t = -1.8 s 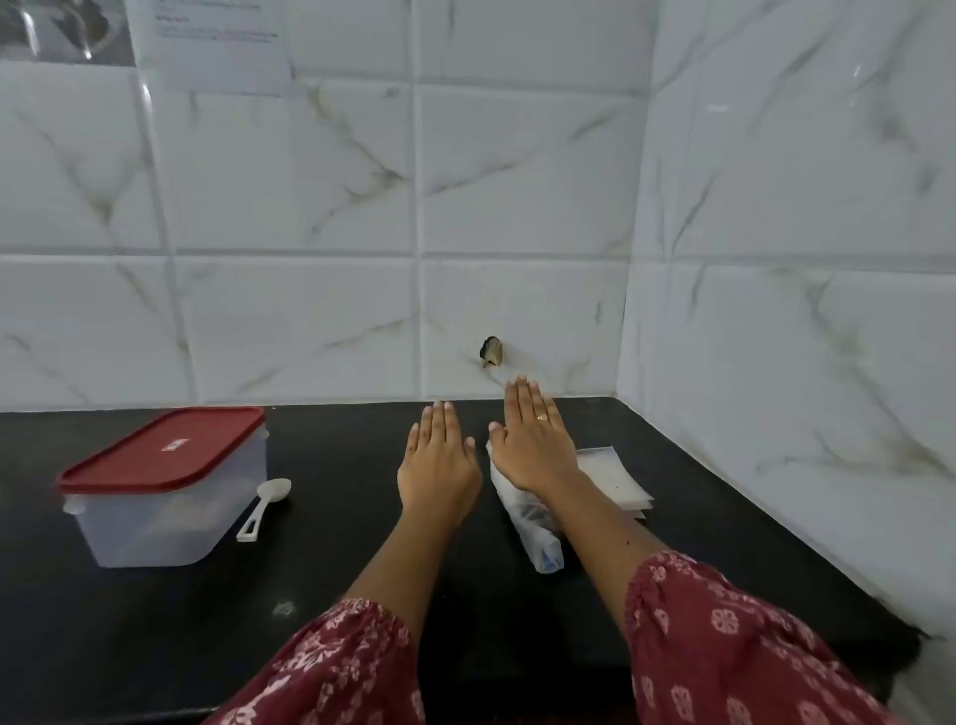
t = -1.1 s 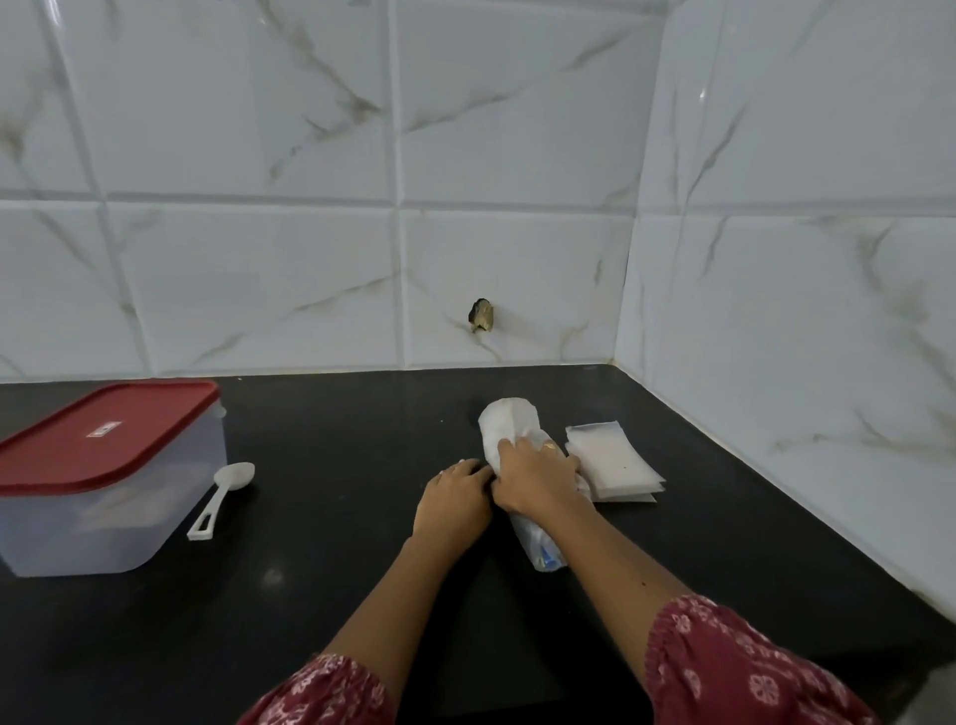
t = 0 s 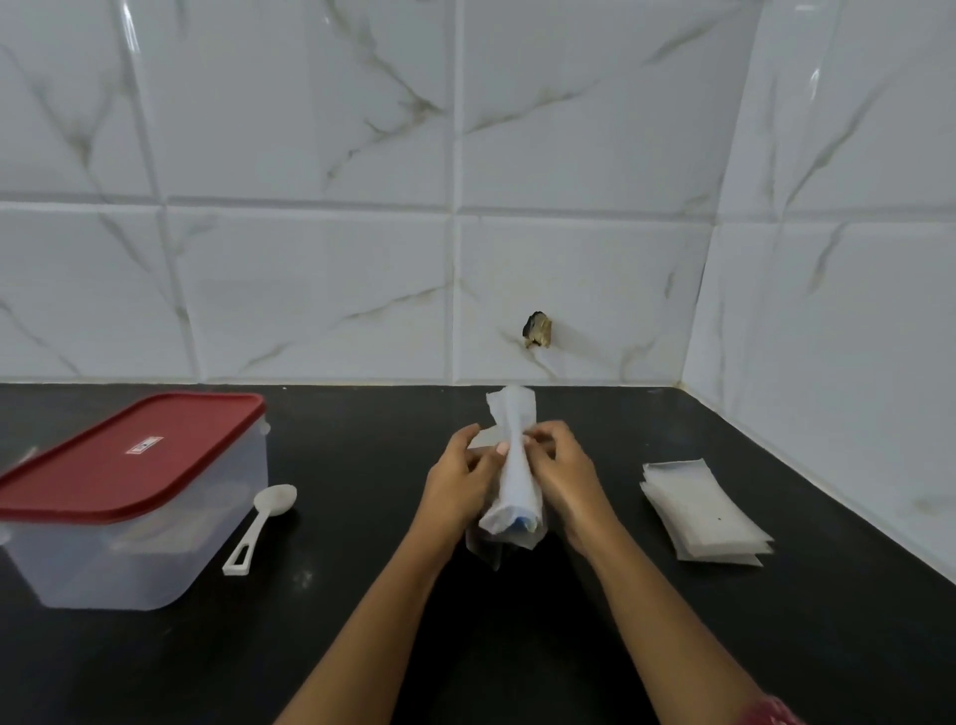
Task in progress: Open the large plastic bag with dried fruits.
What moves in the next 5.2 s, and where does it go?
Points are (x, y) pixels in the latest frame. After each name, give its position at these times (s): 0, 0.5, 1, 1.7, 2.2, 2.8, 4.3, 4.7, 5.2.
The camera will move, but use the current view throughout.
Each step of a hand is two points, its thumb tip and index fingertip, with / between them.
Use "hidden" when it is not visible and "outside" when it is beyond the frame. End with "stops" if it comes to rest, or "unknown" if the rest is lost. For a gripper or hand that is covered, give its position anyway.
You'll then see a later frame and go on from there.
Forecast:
large zip bag of dried fruits: (509, 478) (490, 483) (500, 475) (498, 485) (497, 488) (492, 473) (490, 479) (488, 481) (487, 495)
left hand: (498, 439)/(479, 417) (485, 447)/(469, 433) (490, 441)/(483, 443) (479, 443)/(488, 455) (484, 458)/(484, 470) (453, 427)/(477, 447) (425, 433)/(432, 467) (428, 442)/(450, 444) (447, 429)/(465, 450)
right hand: (522, 438)/(522, 431) (504, 444)/(496, 451) (514, 445)/(519, 434) (515, 447)/(500, 439) (501, 473)/(492, 463) (510, 433)/(503, 451) (543, 439)/(540, 457) (538, 461)/(526, 456) (527, 446)/(521, 452)

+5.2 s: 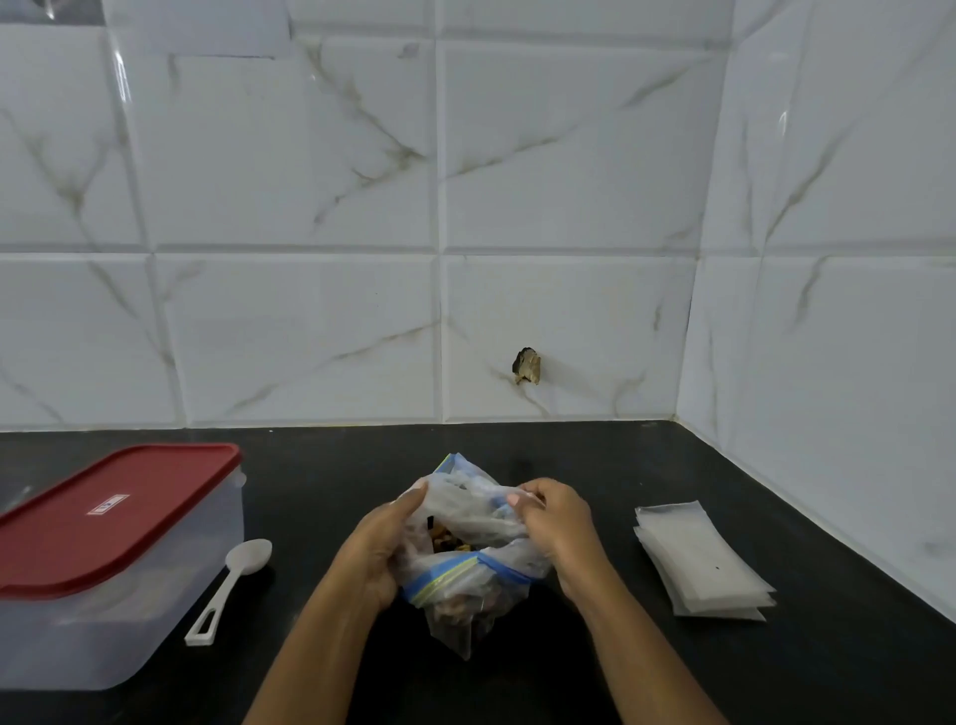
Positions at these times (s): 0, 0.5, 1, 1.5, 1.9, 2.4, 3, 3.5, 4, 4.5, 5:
large zip bag of dried fruits: (468, 550) (468, 544) (474, 537) (471, 520) (465, 511) (469, 518) (477, 540) (480, 553) (500, 566) (498, 571) (508, 548)
left hand: (428, 477)/(449, 498) (390, 476)/(455, 498) (422, 482)/(414, 495) (438, 509)/(427, 505) (441, 519)/(442, 512) (428, 549)/(443, 527) (423, 510)/(452, 521) (437, 509)/(455, 525) (438, 507)/(429, 496) (458, 531)/(463, 530) (470, 523)/(458, 494)
right hand: (513, 492)/(508, 499) (524, 451)/(537, 474) (519, 521)/(503, 504) (517, 509)/(500, 498) (495, 500)/(505, 520) (520, 537)/(496, 507) (534, 511)/(518, 526) (521, 480)/(522, 491) (544, 526)/(530, 536) (520, 489)/(568, 502) (567, 570)/(549, 538)

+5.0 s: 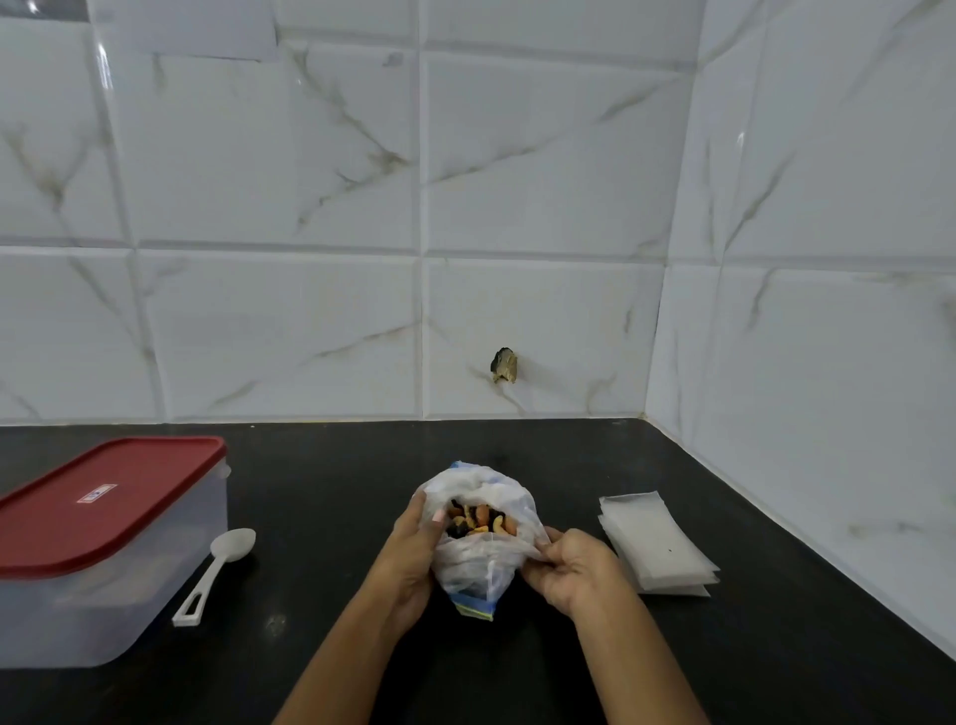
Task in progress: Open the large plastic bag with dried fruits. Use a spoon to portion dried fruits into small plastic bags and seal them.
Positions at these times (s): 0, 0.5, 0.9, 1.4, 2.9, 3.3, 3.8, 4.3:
large zip bag of dried fruits: (481, 535) (483, 555) (488, 564) (507, 560) (518, 570) stops
small clear plastic bag: (654, 537) (654, 537) (654, 537) (654, 537) (654, 537) (660, 529) (655, 517) (634, 483)
left hand: (446, 512)/(435, 486) (467, 556)/(437, 520) (491, 561)/(419, 518) (448, 532)/(465, 487) (600, 494)/(565, 450) (646, 542)/(604, 489) (666, 540)/(612, 505) (627, 489)/(602, 462)
right hand: (535, 554)/(519, 525) (518, 558)/(508, 543) (543, 542)/(528, 536) (567, 524)/(557, 527) (651, 480)/(632, 458) (688, 518)/(668, 495) (686, 526)/(665, 502) (672, 499)/(652, 468)

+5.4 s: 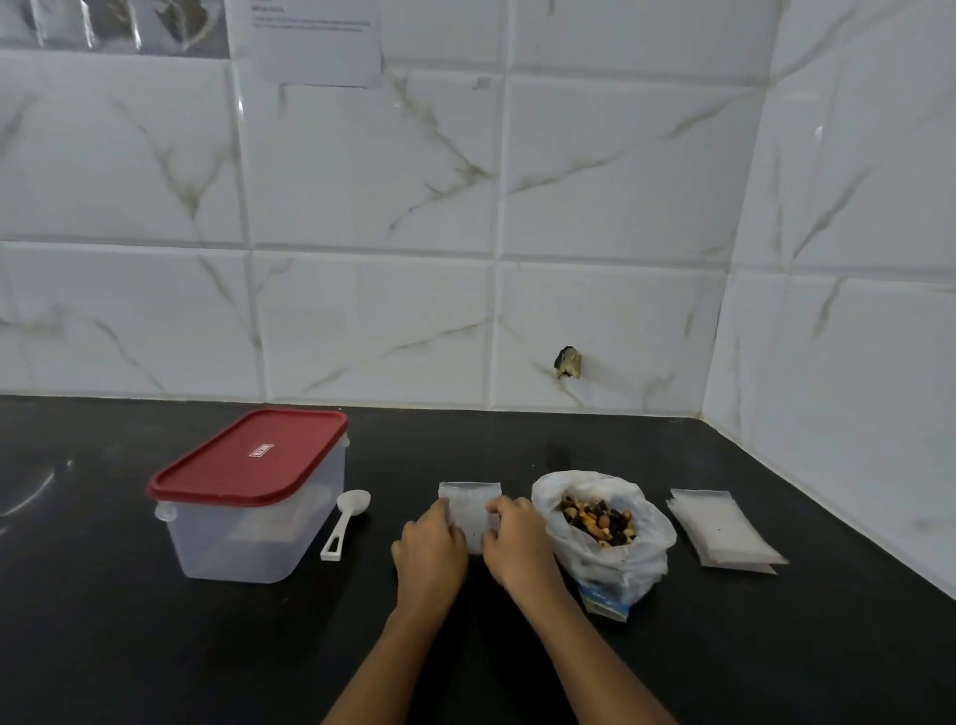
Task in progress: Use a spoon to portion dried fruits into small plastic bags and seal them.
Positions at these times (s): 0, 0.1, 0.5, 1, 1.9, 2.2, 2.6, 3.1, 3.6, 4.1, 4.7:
small clear plastic bag: (471, 514) (468, 514) (463, 523) (467, 529) (479, 531) (481, 520) (491, 504) (494, 507) (493, 502) (487, 497) (542, 519)
white plastic spoon: (345, 520) (345, 520) (345, 520) (359, 498) (489, 469) (507, 464) (516, 462) (514, 466) (513, 463) (503, 466) (624, 494)
left hand: (447, 515)/(450, 497) (451, 518)/(448, 494) (445, 526)/(430, 494) (375, 515)/(344, 485) (484, 497)/(451, 470) (494, 504)/(454, 481) (513, 516)/(494, 489) (536, 519)/(498, 489) (515, 515)/(503, 465) (511, 510)/(481, 450) (565, 523)/(543, 464)
right hand: (492, 520)/(488, 497) (487, 521)/(485, 498) (477, 526)/(479, 507) (379, 517)/(354, 519) (492, 478)/(475, 470) (501, 470)/(512, 445) (492, 475)/(512, 448) (518, 477)/(511, 455) (511, 475)/(512, 443) (494, 462)/(502, 440) (630, 482)/(623, 470)

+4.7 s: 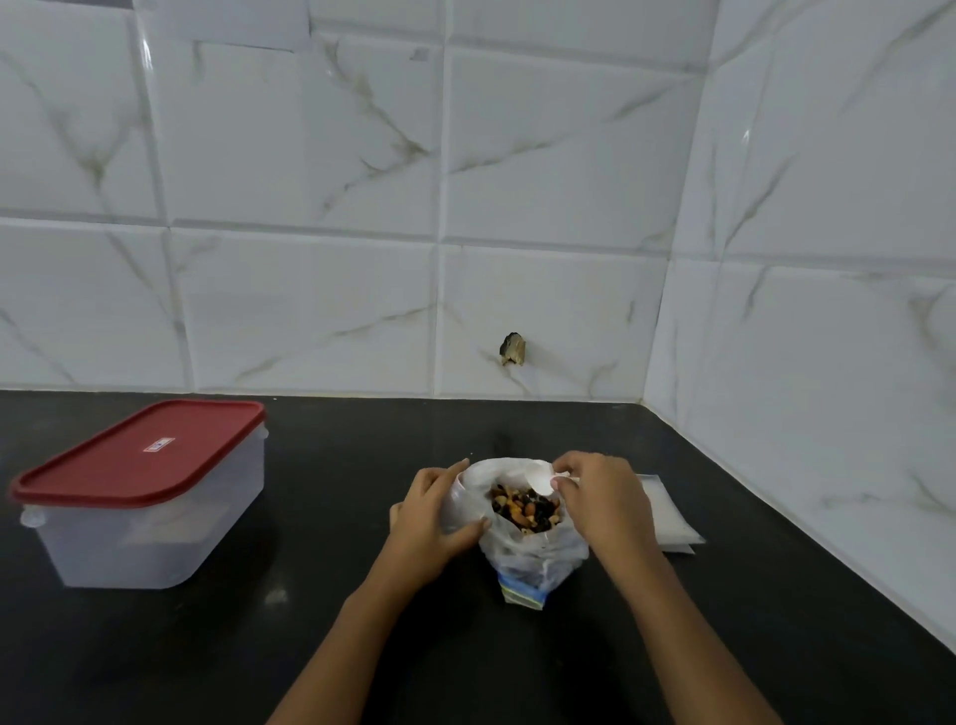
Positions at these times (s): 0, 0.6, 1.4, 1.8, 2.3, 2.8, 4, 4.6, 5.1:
small clear plastic bag: (465, 510) (478, 515) (481, 511) (484, 504) (490, 505) (483, 510) stops
white plastic spoon: (550, 481) (545, 497) (551, 501) (557, 493) (527, 486) (493, 484) (538, 508) (533, 505) (531, 505)
left hand: (490, 513)/(471, 453) (507, 532)/(485, 467) (505, 521)/(485, 457) (515, 523)/(485, 457) (529, 526)/(501, 462) (511, 521)/(485, 462) (516, 520)/(485, 471) (513, 511)/(490, 473) (512, 518)/(498, 480)
right hand: (556, 469)/(551, 458) (564, 501)/(547, 499) (557, 502)/(553, 511) (572, 498)/(563, 504) (534, 483)/(527, 487) (503, 497)/(500, 471) (558, 502)/(546, 496) (552, 492)/(537, 492) (551, 506)/(540, 514)

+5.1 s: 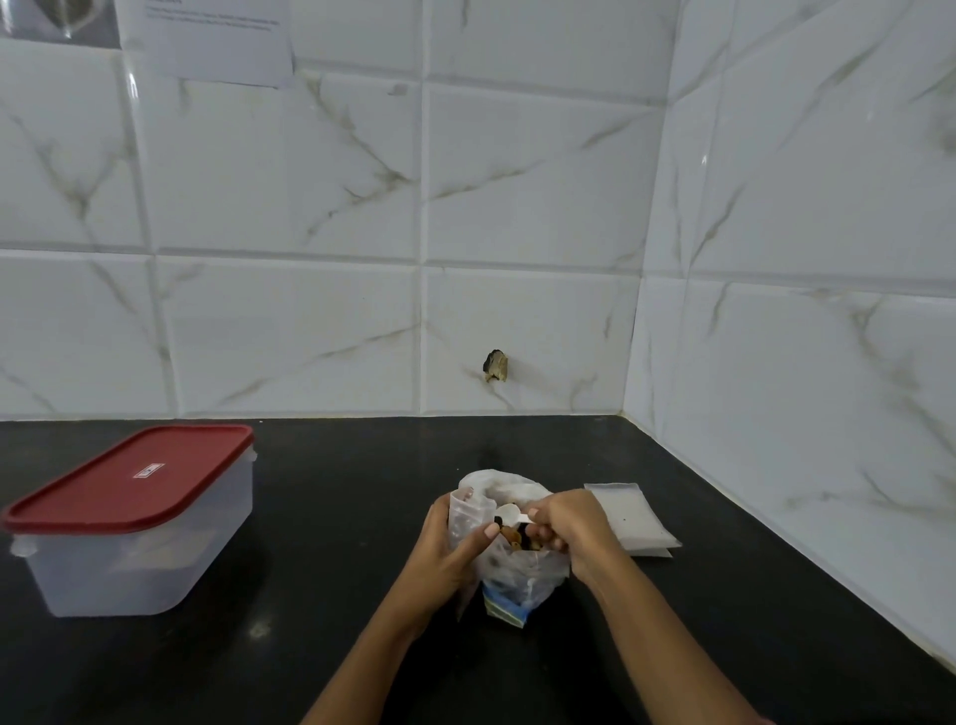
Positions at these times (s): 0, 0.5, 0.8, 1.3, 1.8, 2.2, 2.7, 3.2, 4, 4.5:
white plastic spoon: (515, 516) (505, 514) (512, 504) (528, 474) (481, 492) (476, 488) (520, 480) (515, 491) (508, 508) (504, 517)
left hand: (496, 528)/(483, 492) (502, 526)/(480, 490) (495, 523)/(471, 487) (508, 522)/(481, 465) (505, 522)/(483, 481) (506, 522)/(477, 474) (502, 523)/(471, 476) (502, 521)/(474, 482) stops
right hand: (534, 517)/(524, 525) (516, 511)/(508, 516) (525, 506)/(514, 510) (552, 480)/(536, 476) (508, 484)/(492, 469) (496, 530)/(486, 509) (542, 486)/(527, 473) (536, 505)/(523, 499) (526, 499)/(506, 503) (516, 506)/(502, 512)

